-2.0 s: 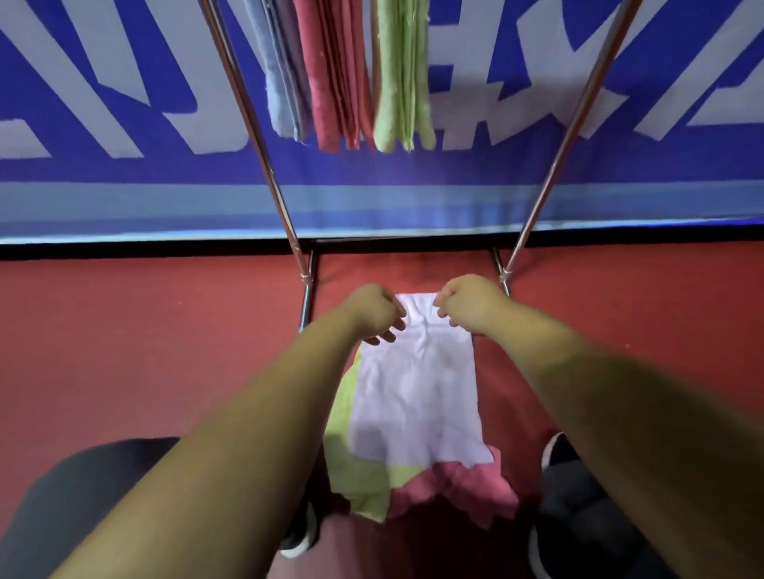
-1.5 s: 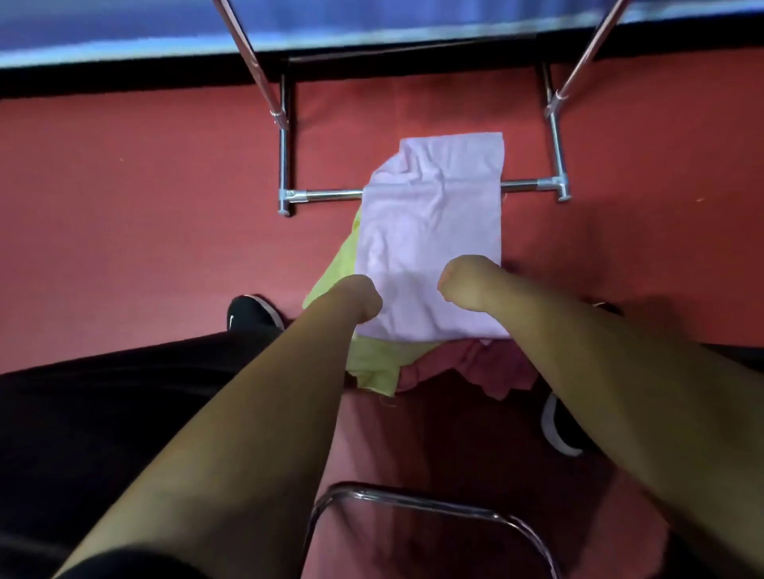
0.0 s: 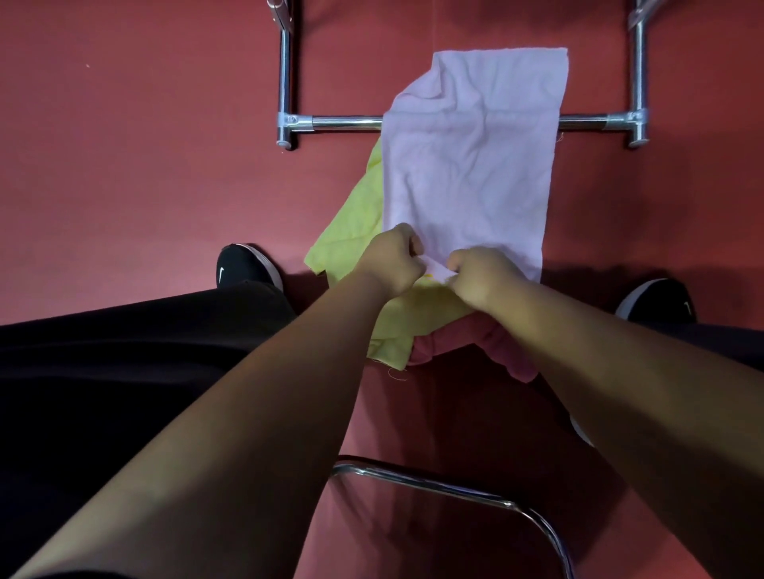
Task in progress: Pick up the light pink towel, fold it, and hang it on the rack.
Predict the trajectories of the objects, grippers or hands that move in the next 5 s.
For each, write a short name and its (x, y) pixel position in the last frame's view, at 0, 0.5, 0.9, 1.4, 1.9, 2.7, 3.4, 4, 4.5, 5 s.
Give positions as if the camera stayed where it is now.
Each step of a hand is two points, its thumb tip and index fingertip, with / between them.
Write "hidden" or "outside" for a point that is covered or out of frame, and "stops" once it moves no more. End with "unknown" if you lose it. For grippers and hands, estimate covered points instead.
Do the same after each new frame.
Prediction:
light pink striped towel: (472, 167) (553, 191) hidden hidden hidden hidden hidden hidden hidden hidden
left hand: (413, 267)/(416, 258) (457, 238)/(451, 206) (585, 136)/(553, 20) outside outside outside unknown
right hand: (448, 277)/(448, 271) (476, 222)/(492, 223) (716, 80)/(729, 65) outside (640, 0)/outside outside (744, 27)/outside (672, 141)/(687, 148) outside unknown

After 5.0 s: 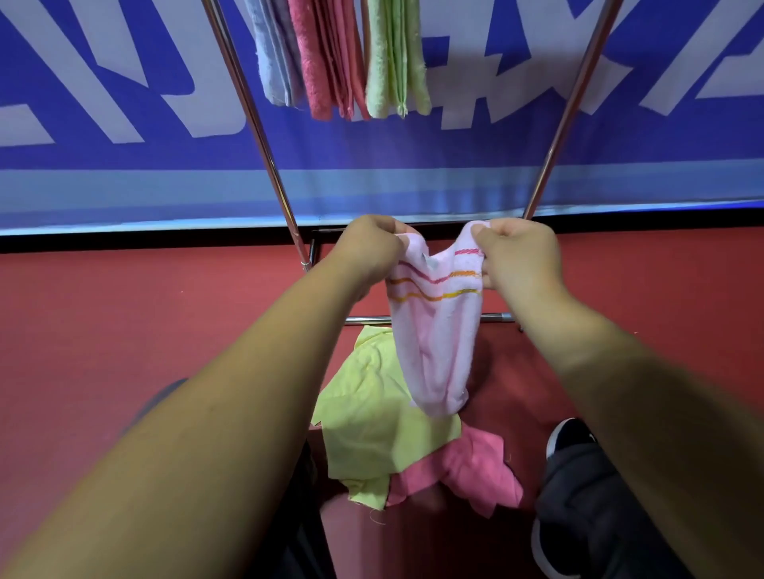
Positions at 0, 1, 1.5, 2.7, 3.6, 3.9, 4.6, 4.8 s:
light pink striped towel: (437, 316) (439, 324) (438, 317) (439, 222) (455, 198) (454, 237) (458, 273) (463, 281)
left hand: (406, 256)/(421, 251) (422, 240)/(428, 230) (407, 233)/(433, 212) (359, 85)/(369, 82) (376, 122)/(388, 116) (381, 132)/(396, 140) (444, 163)/(454, 173) (457, 162)/(472, 171)
right hand: (475, 227)/(475, 241) (443, 252)/(421, 253) (446, 235)/(440, 242) (550, 68)/(536, 52) (549, 101)/(534, 99) (539, 121)/(523, 116) (491, 164)/(472, 153) (477, 156)/(458, 156)

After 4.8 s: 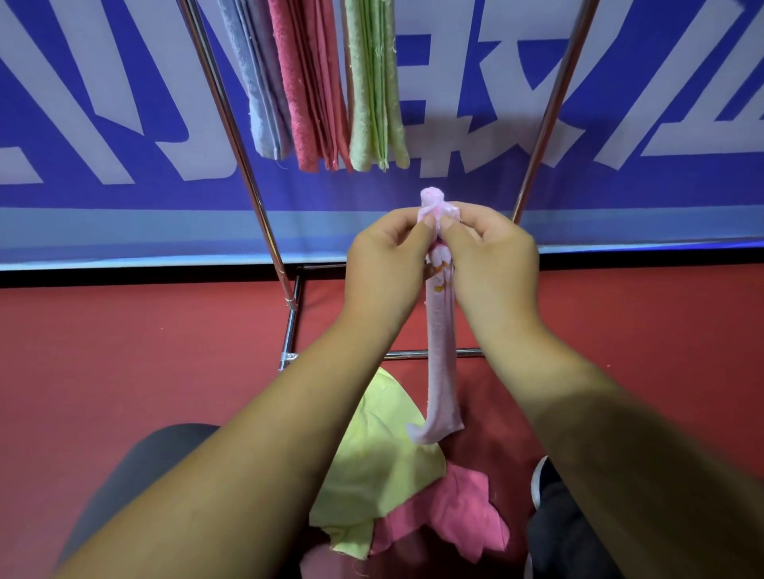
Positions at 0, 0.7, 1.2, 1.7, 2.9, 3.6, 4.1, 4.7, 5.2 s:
light pink striped towel: (441, 322) (428, 319) (436, 300) (421, 294) (462, 319) (416, 326) (425, 296) (450, 329) (435, 304)
left hand: (432, 216)/(446, 224) (436, 223)/(430, 195) (423, 232)/(428, 226) (406, 198)/(411, 200) (452, 292)/(445, 286) (400, 239)/(404, 237) (400, 244)/(408, 232) (440, 283)/(443, 263) (419, 263)/(431, 229)
right hand: (449, 212)/(433, 212) (440, 229)/(430, 214) (474, 203)/(457, 198) (476, 210)/(421, 272) (478, 250)/(474, 253) (439, 246)/(431, 258) (440, 241)/(432, 246) (474, 241)/(461, 238) (456, 255)/(447, 222)

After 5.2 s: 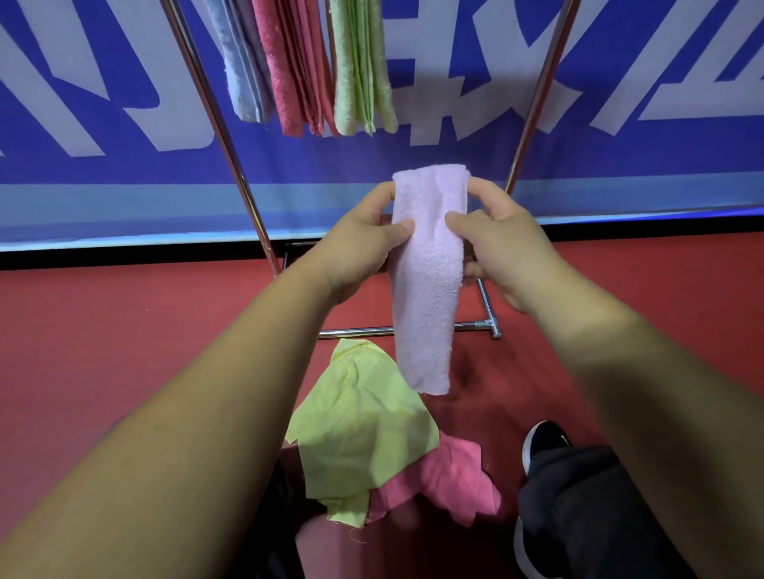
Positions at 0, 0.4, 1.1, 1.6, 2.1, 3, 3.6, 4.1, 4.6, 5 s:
light pink striped towel: (427, 275) (451, 272) (422, 291) (435, 308) (418, 282) (427, 103) (467, 16) outside outside outside
left hand: (410, 231)/(422, 195) (415, 270)/(433, 207) (385, 253)/(408, 221) (450, 282)/(443, 270) (415, 244)/(413, 241) outside outside outside outside outside
right hand: (449, 222)/(440, 187) (460, 215)/(458, 202) (445, 230)/(428, 201) (457, 227)/(443, 203) (457, 260)/(455, 266) outside outside outside outside outside

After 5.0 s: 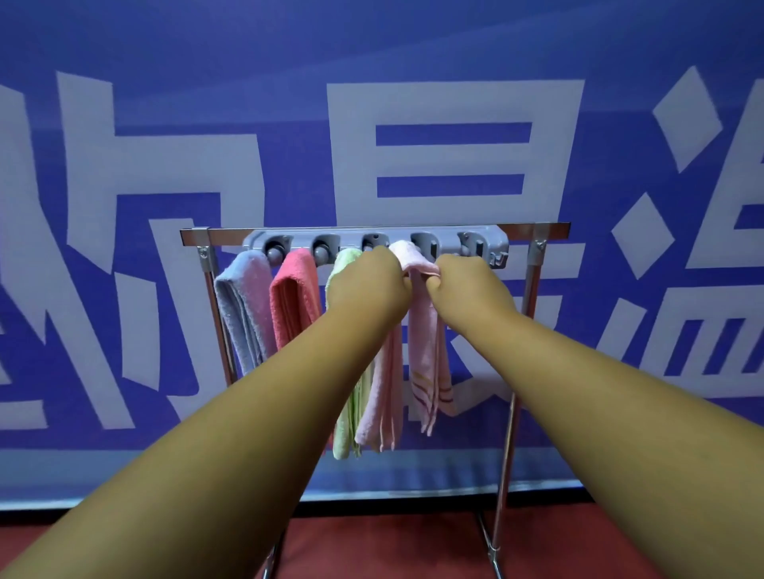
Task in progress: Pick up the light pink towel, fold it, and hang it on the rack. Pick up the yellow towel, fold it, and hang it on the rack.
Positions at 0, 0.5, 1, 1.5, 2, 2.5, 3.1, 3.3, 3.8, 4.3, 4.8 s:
light pink striped towel: (413, 340) (413, 343) (408, 348) (407, 344) (411, 329) (407, 325) (406, 335) (399, 477) stops
left hand: (395, 269)/(387, 268) (389, 286)/(395, 300) (396, 263)/(395, 298) (399, 293)/(388, 324) (405, 362)/(394, 374) (392, 388)/(392, 390) (389, 429)/(388, 432) (377, 468)/(377, 463) outside outside outside
right hand: (441, 272)/(441, 277) (437, 306)/(433, 320) (427, 321)/(427, 330) (420, 336)/(425, 340) (420, 384)/(420, 390) (418, 390)/(423, 404) (440, 427)/(431, 420) (447, 448)/(435, 449) (439, 566)/outside outside outside

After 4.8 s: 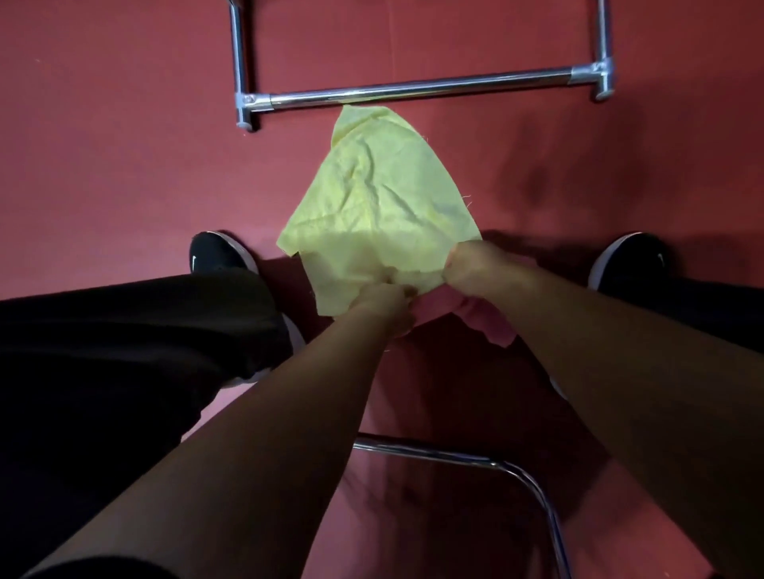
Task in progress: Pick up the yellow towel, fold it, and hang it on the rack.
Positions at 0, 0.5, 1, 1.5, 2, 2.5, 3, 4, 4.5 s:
yellow towel: (372, 215) (371, 203) (372, 202) (413, 144) (482, 70) (558, 139) (476, 131) (459, 120) (472, 104)
left hand: (411, 317)/(416, 294) (405, 252)/(405, 247) (406, 227)/(400, 222) (439, 28)/(398, 79) unknown
right hand: (452, 276)/(447, 281) (463, 263)/(460, 244) (457, 204)/(451, 198) (502, 117)/(528, 97) (582, 80)/(596, 118) outside outside outside unknown

